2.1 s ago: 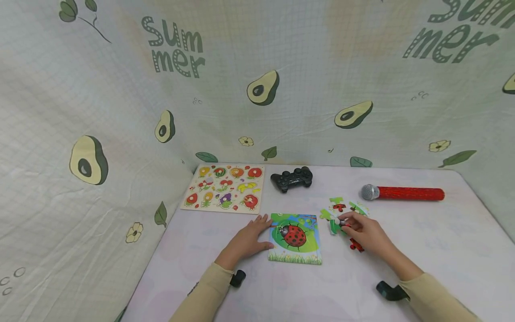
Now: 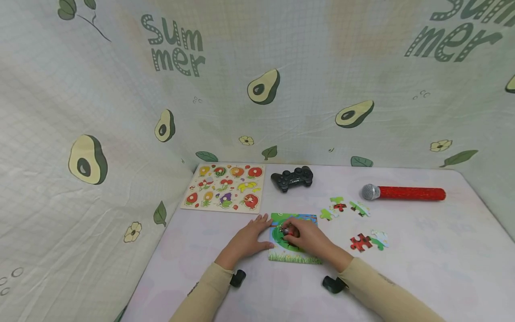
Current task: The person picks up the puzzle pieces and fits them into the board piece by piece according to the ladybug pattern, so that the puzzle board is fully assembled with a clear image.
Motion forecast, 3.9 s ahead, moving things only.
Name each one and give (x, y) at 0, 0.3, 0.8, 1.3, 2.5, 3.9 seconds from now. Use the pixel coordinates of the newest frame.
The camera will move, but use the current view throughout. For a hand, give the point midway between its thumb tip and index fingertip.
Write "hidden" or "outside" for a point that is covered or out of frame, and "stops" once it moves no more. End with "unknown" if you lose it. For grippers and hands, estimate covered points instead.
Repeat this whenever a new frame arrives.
right hand: (285, 237) (283, 237) (282, 238) (281, 240) (282, 241) (326, 238)

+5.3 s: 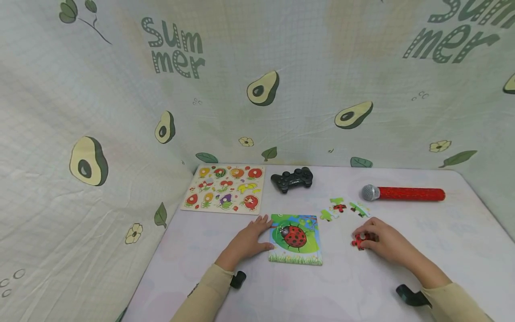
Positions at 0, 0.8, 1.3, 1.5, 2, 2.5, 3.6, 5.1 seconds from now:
red spotted puzzle piece: (359, 241) (352, 232) (338, 231) (330, 231) (310, 233) (302, 234) (296, 234) (295, 235)
right hand: (361, 243) (355, 232) (339, 229) (331, 228) (309, 231) (299, 234) (295, 237) (296, 241)

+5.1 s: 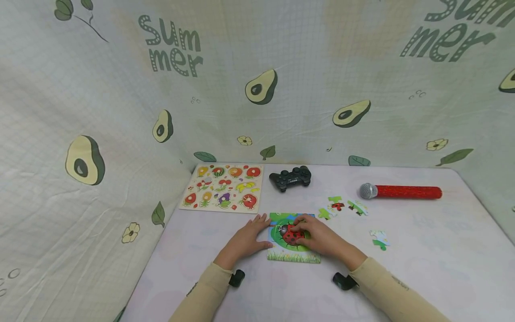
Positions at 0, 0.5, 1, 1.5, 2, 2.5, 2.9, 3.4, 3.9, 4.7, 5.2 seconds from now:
red and lime green puzzle piece: (336, 203) (336, 203) (336, 203) (336, 203) (336, 203) (336, 203) (336, 202) (337, 202) (343, 203) (347, 208) (350, 211)
right hand: (295, 240) (296, 240) (297, 238) (307, 235) (328, 225) (341, 209) (340, 205) (341, 203) (347, 203) (355, 207) (356, 211)

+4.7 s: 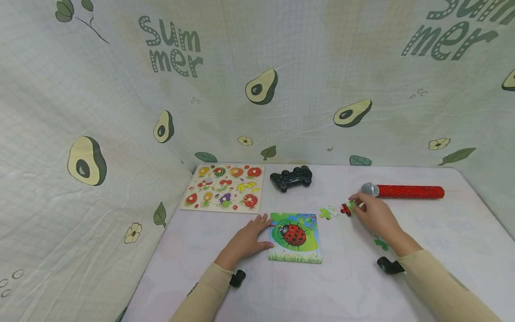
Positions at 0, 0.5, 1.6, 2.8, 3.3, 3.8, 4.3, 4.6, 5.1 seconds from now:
red and lime green puzzle piece: (348, 208) (352, 211) (331, 222) (308, 235) stops
right hand: (357, 206) (357, 211) (338, 223) (311, 238) stops

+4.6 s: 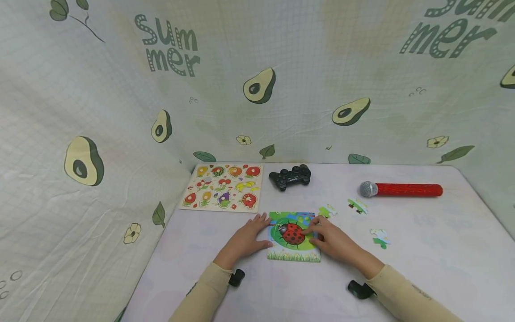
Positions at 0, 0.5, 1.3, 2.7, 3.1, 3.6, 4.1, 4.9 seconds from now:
pale blue and green corner puzzle piece: (379, 238) (379, 238) (379, 238) (379, 239) (379, 236) (360, 228) (355, 226) (340, 230)
right hand: (309, 241) (310, 240) (316, 238) (382, 238) (381, 234) (370, 227) (360, 226) (342, 229)

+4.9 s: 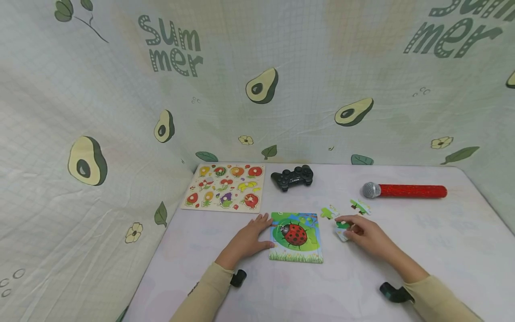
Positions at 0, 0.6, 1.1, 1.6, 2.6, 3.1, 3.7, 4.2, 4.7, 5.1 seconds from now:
pale blue and green corner puzzle piece: (343, 231) (326, 235) (310, 239) (296, 243) (281, 246) stops
right hand: (345, 230) (327, 234) (311, 236) (295, 241) (282, 246) (281, 245) (282, 250) (282, 251) (283, 250) (288, 246)

